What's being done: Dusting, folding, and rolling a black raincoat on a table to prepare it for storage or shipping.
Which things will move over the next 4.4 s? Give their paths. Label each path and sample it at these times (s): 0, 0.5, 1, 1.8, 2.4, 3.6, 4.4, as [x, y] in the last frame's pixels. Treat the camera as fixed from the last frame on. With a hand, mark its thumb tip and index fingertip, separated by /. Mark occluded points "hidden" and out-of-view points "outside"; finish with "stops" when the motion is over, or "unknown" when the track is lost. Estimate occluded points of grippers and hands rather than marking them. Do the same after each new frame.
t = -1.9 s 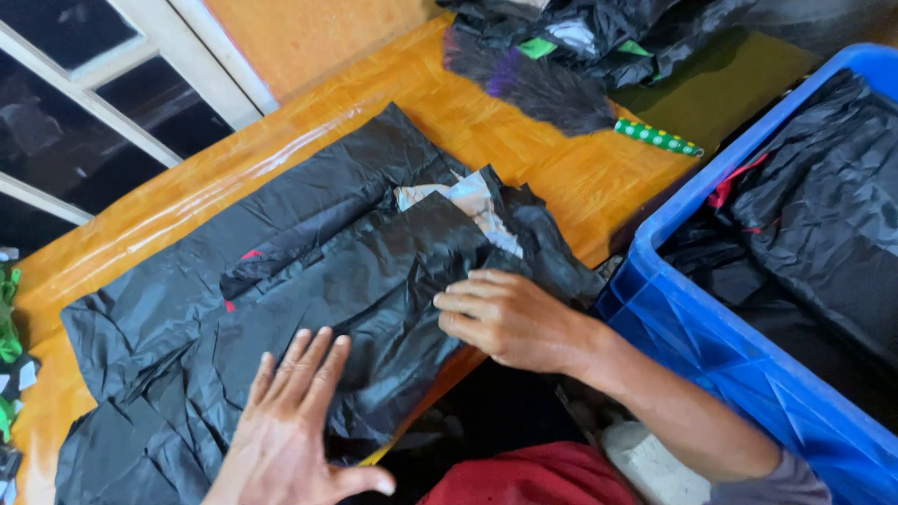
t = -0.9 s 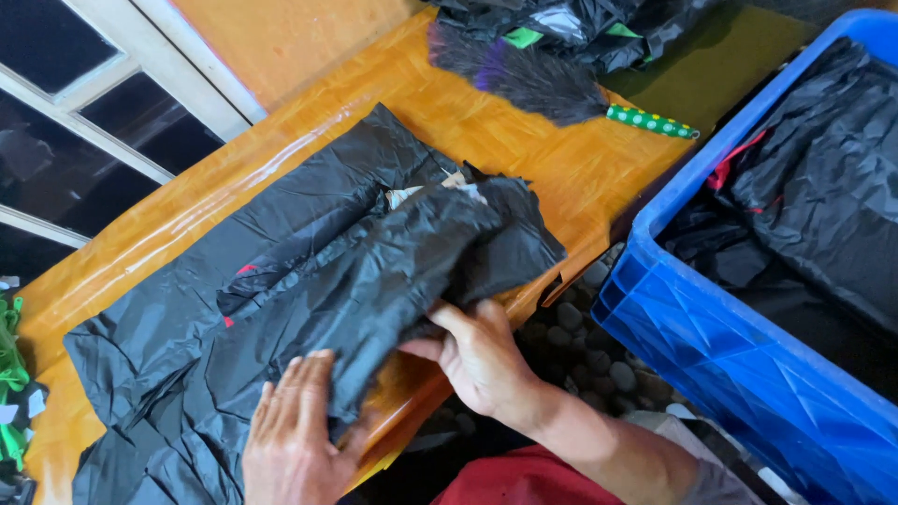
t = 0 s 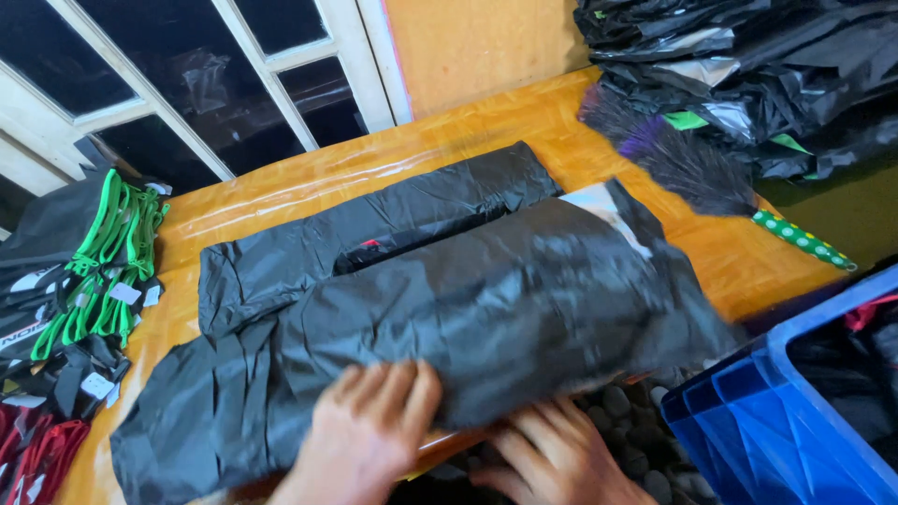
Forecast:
black raincoat with red panels: [407, 309] [387, 345] [393, 344] [396, 261] [403, 236] [400, 296] [389, 257]
left hand: [422, 384]/[419, 383] [426, 425]/[403, 316] [420, 374]/[395, 345] [392, 290]/[374, 254] [252, 237]/[185, 211] [220, 278]/[212, 243] [335, 240]/[316, 215]
right hand: [474, 460]/[482, 418] [525, 431]/[480, 407] [491, 330]/[490, 294] [399, 159]/[402, 146] [388, 134]/[371, 95] [453, 186]/[457, 173] [426, 102]/[428, 80]

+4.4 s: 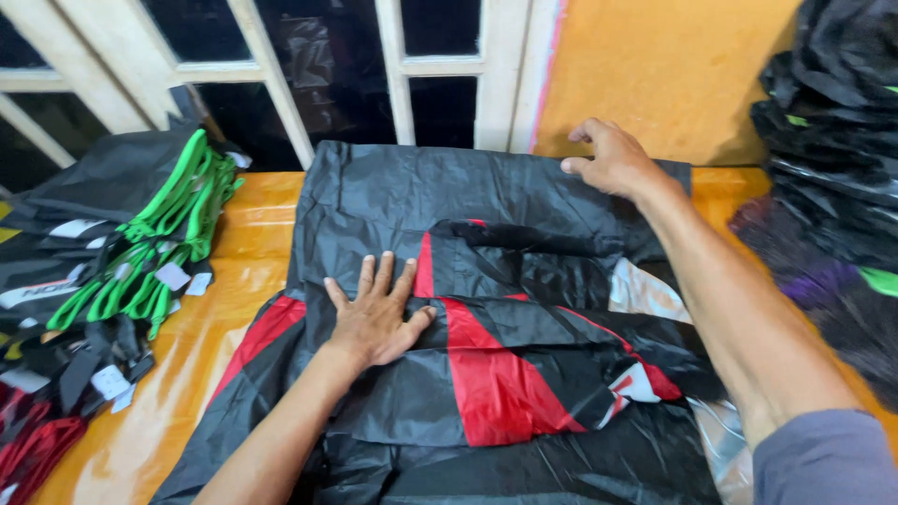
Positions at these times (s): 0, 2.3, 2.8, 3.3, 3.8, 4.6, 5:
black raincoat with red panels: [477, 337] outside [485, 404] [508, 388] [498, 367] [489, 400] [494, 387]
left hand: [433, 310]/[413, 267] outside [224, 430]/[231, 383] [238, 397]/[168, 363] [392, 441]/[375, 365] [194, 500]/[120, 477] outside/[227, 496]
right hand: [566, 171]/[573, 147] outside [778, 398]/[767, 349] [765, 366]/[805, 328] [556, 438]/[558, 362] [751, 496]/[827, 446] outside

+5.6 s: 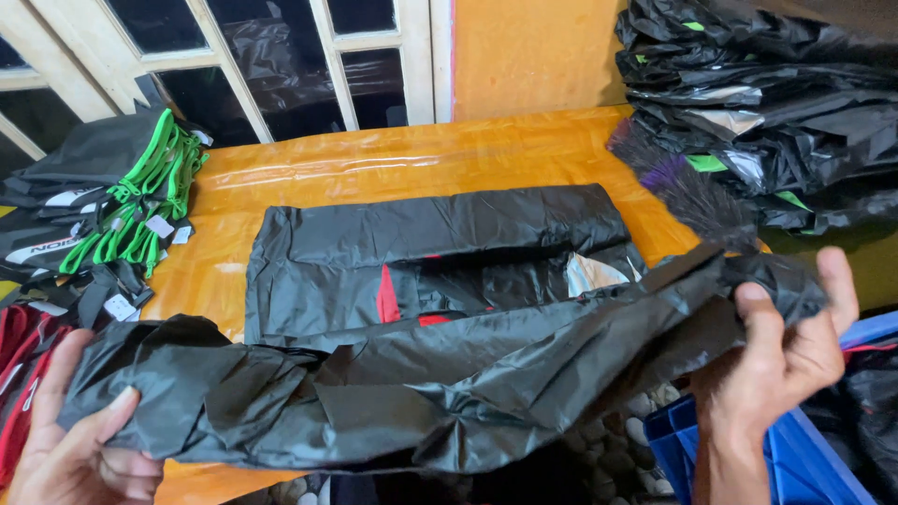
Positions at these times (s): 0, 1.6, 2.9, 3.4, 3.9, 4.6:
black raincoat with red panels: [442, 337] [447, 253] [398, 308] [401, 327] [412, 318] [465, 273]
left hand: [134, 395]/[81, 334] [378, 233]/[372, 227] unknown
right hand: [746, 289]/[765, 268] [464, 215]/[459, 185] [501, 380]/[423, 286] [457, 264]/[444, 225] [441, 335]/[419, 313] [556, 247]/[556, 251]

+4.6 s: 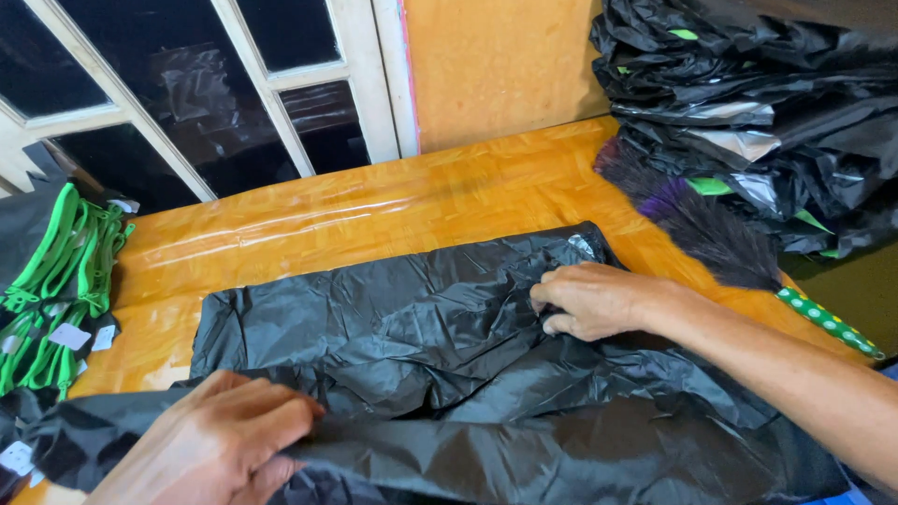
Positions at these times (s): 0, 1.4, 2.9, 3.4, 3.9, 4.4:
black raincoat with red panels: [442, 379] [444, 353] [450, 348] [361, 223] [385, 357] [381, 346]
left hand: [315, 468]/[297, 452] [358, 313]/[358, 312] [240, 348]/[253, 298] [81, 284]/[78, 282] [183, 493]/[188, 483] [175, 489]/[199, 411]
right hand: [548, 316]/[548, 317] [504, 281]/[505, 249] [545, 269]/[535, 231] [574, 173]/[572, 160] [563, 356]/[562, 358] [613, 315]/[617, 310]

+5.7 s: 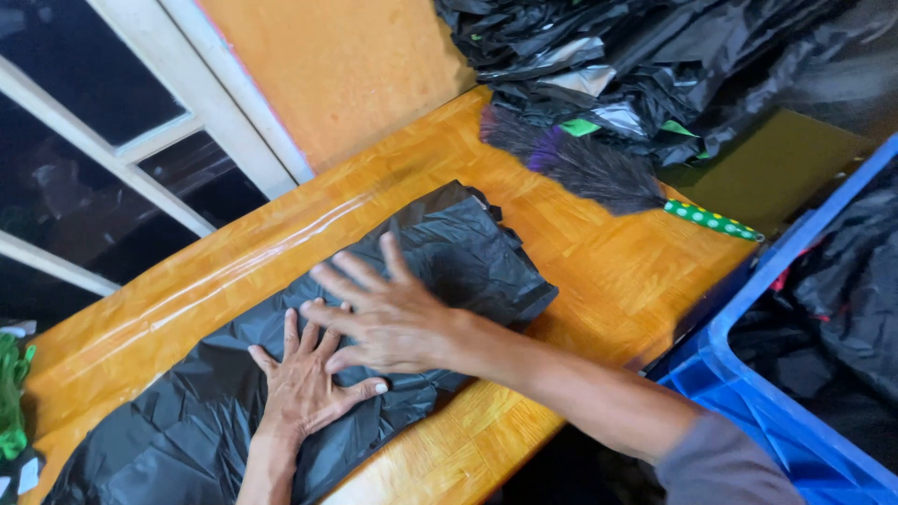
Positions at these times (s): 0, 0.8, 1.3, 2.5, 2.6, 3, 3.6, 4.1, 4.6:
black raincoat with red panels: [309, 372] [318, 377] [324, 367] [310, 376] [307, 380] [297, 379] [299, 376] [300, 370] [290, 373]
left hand: [384, 390]/[343, 309] [358, 398]/[324, 312] [263, 355]/[210, 335] [153, 395]/[110, 372] [254, 361]/[229, 324] [330, 376]/[299, 319] [328, 375]/[302, 321] [326, 374]/[300, 321] [333, 384]/[297, 319]
right hand: [344, 369]/[317, 308] [398, 240]/[412, 209] [301, 315]/[313, 270] [302, 307]/[315, 268] [308, 306]/[319, 266] [324, 318]/[318, 272] [481, 305]/[493, 301] [514, 310]/[530, 311] [507, 287]/[506, 294]

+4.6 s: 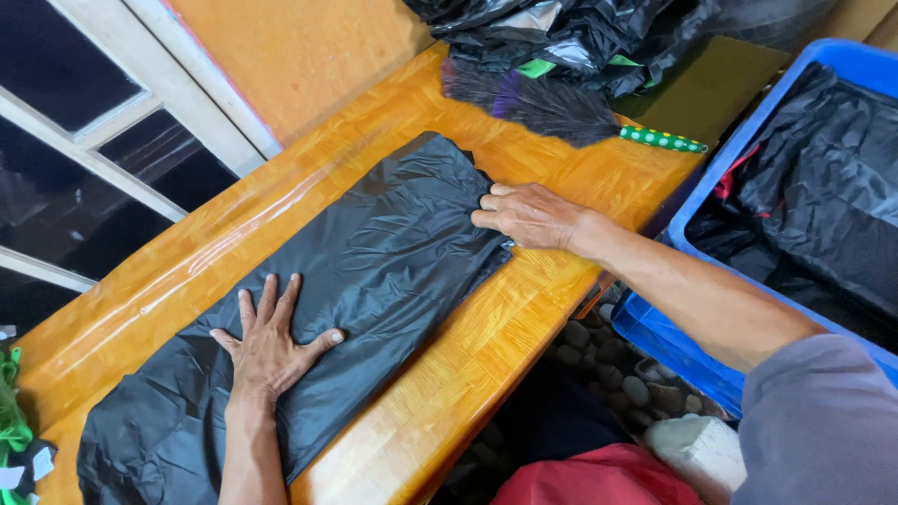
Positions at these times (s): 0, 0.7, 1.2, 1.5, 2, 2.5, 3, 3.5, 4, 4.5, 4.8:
black raincoat with red panels: [302, 323] [301, 326] [302, 323] [323, 328] [338, 320] [333, 315] [316, 325] [309, 337] [310, 335] [303, 344] [307, 343]
left hand: [343, 329]/[298, 276] [343, 325]/[283, 278] [335, 328]/[270, 282] [298, 321]/[250, 293] [191, 370]/[143, 365] [175, 366]/[150, 357] [348, 310]/[336, 293] [369, 341]/[339, 307] [404, 387]/[344, 310] [409, 392]/[346, 312] [423, 373]/[362, 300]
right hand: [493, 222]/[493, 229] [422, 262]/[425, 209] [365, 263]/[361, 207] [389, 239]/[390, 193] [390, 240]/[396, 193] [387, 232]/[395, 188] [385, 236]/[392, 191] [313, 254]/[282, 204] [307, 290]/[278, 250] [322, 284]/[281, 256] [317, 262]/[271, 256]

